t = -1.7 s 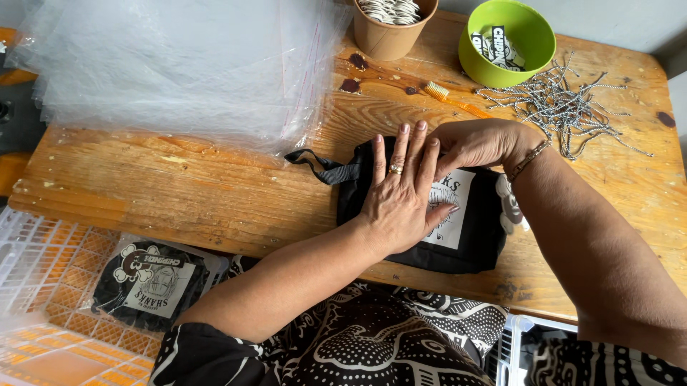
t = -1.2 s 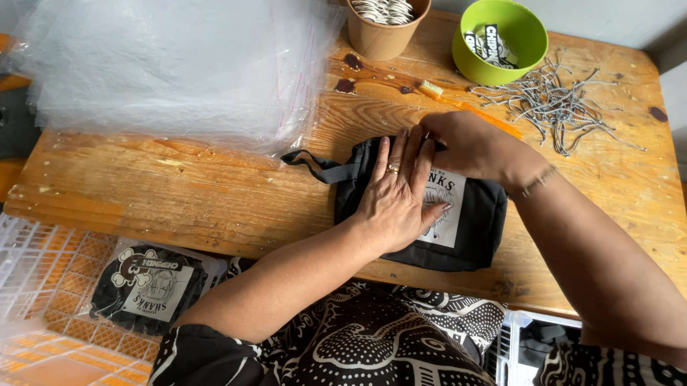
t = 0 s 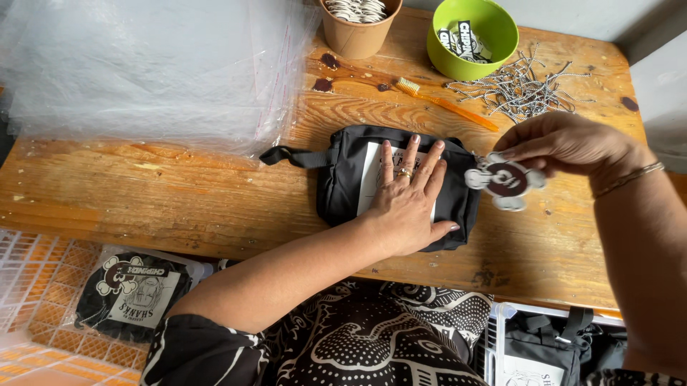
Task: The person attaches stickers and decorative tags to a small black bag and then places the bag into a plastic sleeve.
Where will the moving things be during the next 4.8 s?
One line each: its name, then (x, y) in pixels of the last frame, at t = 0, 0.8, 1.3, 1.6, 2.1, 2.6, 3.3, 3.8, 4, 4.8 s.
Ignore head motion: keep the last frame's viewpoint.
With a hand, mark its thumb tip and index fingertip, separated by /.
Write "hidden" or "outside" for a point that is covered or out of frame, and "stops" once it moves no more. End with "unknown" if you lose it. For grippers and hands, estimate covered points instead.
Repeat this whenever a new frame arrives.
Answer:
black pouch with white printed label: (399, 187) (403, 181) (408, 185) (409, 184) (425, 186) (434, 187) (414, 186) (405, 176) (400, 179) (398, 181)
skull and crossbones tag: (507, 179) (458, 168) (461, 172) (464, 183) (480, 199) (484, 203) (463, 201) (461, 203) (457, 205) (474, 192)
left hand: (460, 227)/(442, 159) (430, 183)/(410, 161) (383, 155)/(364, 134) (388, 143)/(379, 102) (364, 147)/(365, 145) (356, 149)/(348, 143) (374, 124)/(375, 119) (373, 125)/(377, 135) (359, 124)/(367, 134) (368, 121)/(357, 122)
right hand: (509, 157)/(496, 158) (471, 137)/(475, 122) (375, 156)/(372, 127) (398, 143)/(399, 135) (402, 138)/(403, 131) (418, 137)/(416, 128) (384, 139)/(382, 128) (380, 119)/(391, 124) (373, 127)/(383, 133) (430, 91)/(428, 69)

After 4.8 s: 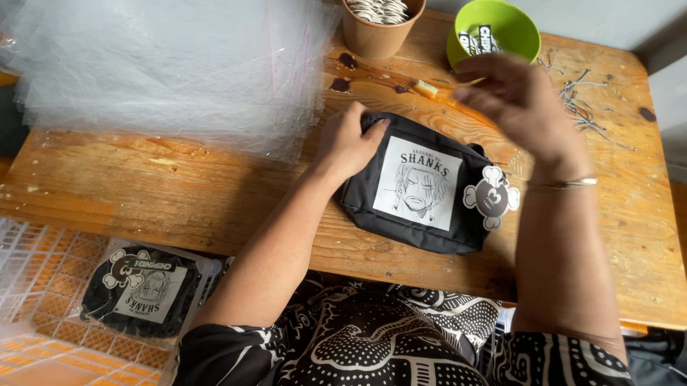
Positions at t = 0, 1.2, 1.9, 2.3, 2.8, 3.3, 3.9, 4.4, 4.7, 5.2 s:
skull and crossbones tag: (492, 197) (468, 179) (470, 190) (480, 192) (481, 184) (481, 181) stops
clear plastic sleeve: hidden hidden hidden hidden hidden hidden (179, 48) (167, 42) (135, 26) (259, 148)
left hand: (387, 123)/(375, 123) (451, 205)/(428, 149) (454, 206)/(433, 148) (455, 206)/(431, 146) (446, 192)/(418, 138) (431, 167)/(408, 117) (436, 169)/(435, 135) (435, 167)/(437, 147) (429, 172)/(433, 159) (363, 112)/(339, 107)
right hand: (455, 95)/(454, 72) (443, 224)/(463, 194) (463, 217)/(463, 190) (430, 239)/(438, 215) (417, 235)/(430, 204) (420, 168)/(417, 153) (295, 94)/(275, 92) (288, 81)/(286, 72) (291, 44)/(282, 42) (368, 169)/(368, 172)

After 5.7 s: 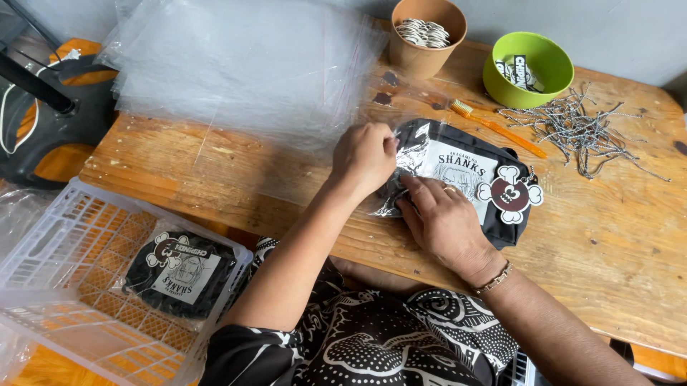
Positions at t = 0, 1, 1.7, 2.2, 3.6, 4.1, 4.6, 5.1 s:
black pouch with white printed label: (455, 180) (448, 184) (449, 187) (452, 191) (539, 197) (614, 145) (533, 170) (492, 149)
skull and crossbones tag: (510, 194) (501, 196) (502, 197) (496, 195) (599, 214) outside (595, 183) (532, 187)
clear plastic sleeve: (322, 150) (325, 142) (332, 131) (355, 123) (356, 141) (352, 149) (357, 150) (358, 146)
left hand: (394, 145)/(393, 150) (376, 133)/(360, 101) (417, 152)/(380, 121) (413, 159)/(386, 116) (443, 156)/(437, 151) (452, 178)/(431, 143) (439, 155)/(434, 129) (468, 150)/(445, 156)
right hand: (402, 201)/(403, 179) (495, 183)/(503, 153) (436, 167)/(445, 141) (427, 172)/(426, 153) (537, 152)/(533, 153) (602, 92)/(609, 82) (529, 126)/(531, 129) (514, 114)/(522, 120)

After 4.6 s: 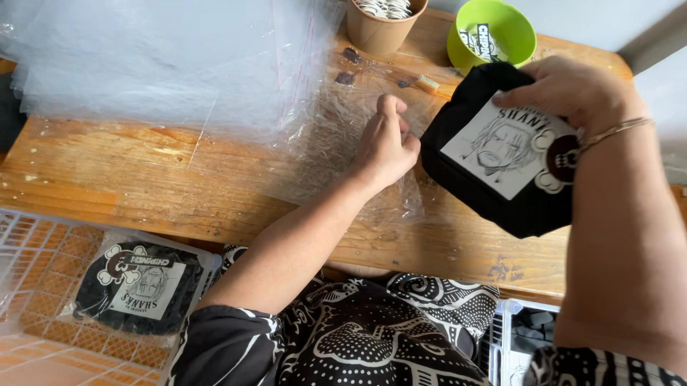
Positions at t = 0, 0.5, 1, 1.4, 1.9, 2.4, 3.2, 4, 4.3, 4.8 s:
black pouch with white printed label: (502, 148) (461, 126) (439, 136) (434, 142) (432, 143) (428, 142) (387, 136) (373, 137) (369, 137) (364, 140)
skull and crossbones tag: (562, 158) (501, 163) (460, 184) (454, 192) (447, 193) (438, 197) (364, 181) (357, 178) (350, 172) (357, 179)
left hand: (408, 138)/(402, 111) (438, 132)/(415, 140) (436, 125)/(416, 109) (456, 143)/(418, 113) (457, 149)/(420, 115) (462, 139)/(431, 113) (451, 179)/(432, 108) (407, 173)/(435, 118) (394, 177)/(436, 139) (412, 171)/(417, 142)
right hand: (498, 103)/(499, 106) (481, 90)/(489, 95) (457, 98)/(471, 109) (460, 139)/(477, 107) (450, 185)/(493, 127) (445, 173)/(495, 124) (440, 136)/(436, 126) (425, 172)/(426, 158) (425, 179)/(428, 165) (439, 188)/(434, 175)

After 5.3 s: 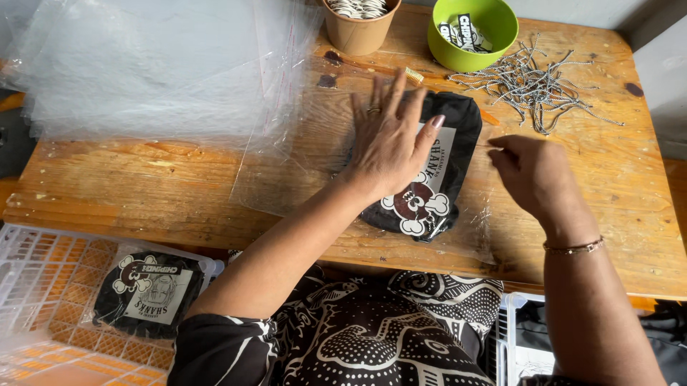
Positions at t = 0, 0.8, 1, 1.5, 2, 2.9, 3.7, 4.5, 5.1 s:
black pouch with white printed label: (416, 164) (362, 160) (360, 159) (378, 159) (392, 164) (352, 149) (350, 152) (354, 150) (357, 150)
skull and crossbones tag: (414, 202) (385, 216) (385, 216) (399, 223) (405, 217) (363, 207) (361, 190) stops
clear plastic sleeve: (367, 166) (364, 158) (362, 157) (386, 159) (405, 164) (398, 160) (405, 162) stops
left hand: (439, 119)/(424, 87) (450, 148)/(427, 113) (450, 146)/(426, 110) (483, 150)/(444, 115) (465, 141)/(431, 107) (433, 141)/(404, 109) (411, 129)/(408, 76) (402, 149)/(398, 101) (398, 141)/(398, 101)
right hand: (494, 155)/(490, 145) (427, 200)/(415, 185) (423, 197)/(426, 170) (442, 193)/(435, 173) (506, 172)/(455, 171) (421, 173)/(414, 155) (374, 143)/(392, 83) (444, 140)/(488, 115) (399, 184)/(414, 143)

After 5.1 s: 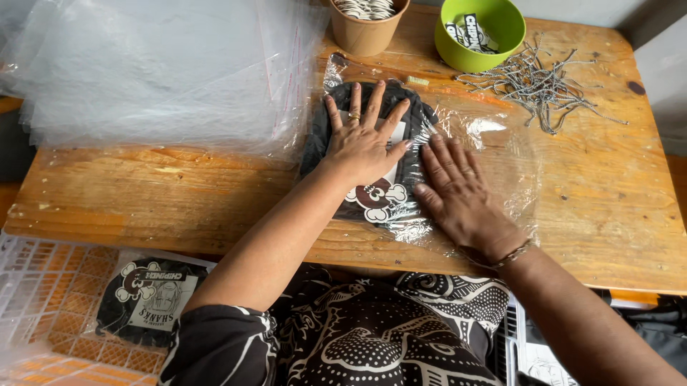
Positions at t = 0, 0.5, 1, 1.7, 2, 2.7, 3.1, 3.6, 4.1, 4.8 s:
orange toothbrush: (459, 92) (459, 92) (459, 92) (472, 86) stops
left hand: (407, 143)/(406, 101) (402, 142)/(410, 99) (405, 144)/(411, 98) (411, 142)/(409, 99) (406, 138)/(399, 92) (414, 131)/(412, 95) (402, 158)/(392, 115) (402, 145)/(390, 111) (408, 157)/(399, 113) (418, 166)/(389, 118)
right hand: (411, 186)/(423, 144) (400, 122)/(416, 90) (391, 122)/(417, 93) (411, 90)/(429, 82) (404, 116)/(426, 95) (416, 174)/(455, 135) (419, 177)/(422, 162) (382, 211)/(400, 172) (420, 191)/(417, 175) (364, 123)/(369, 94)

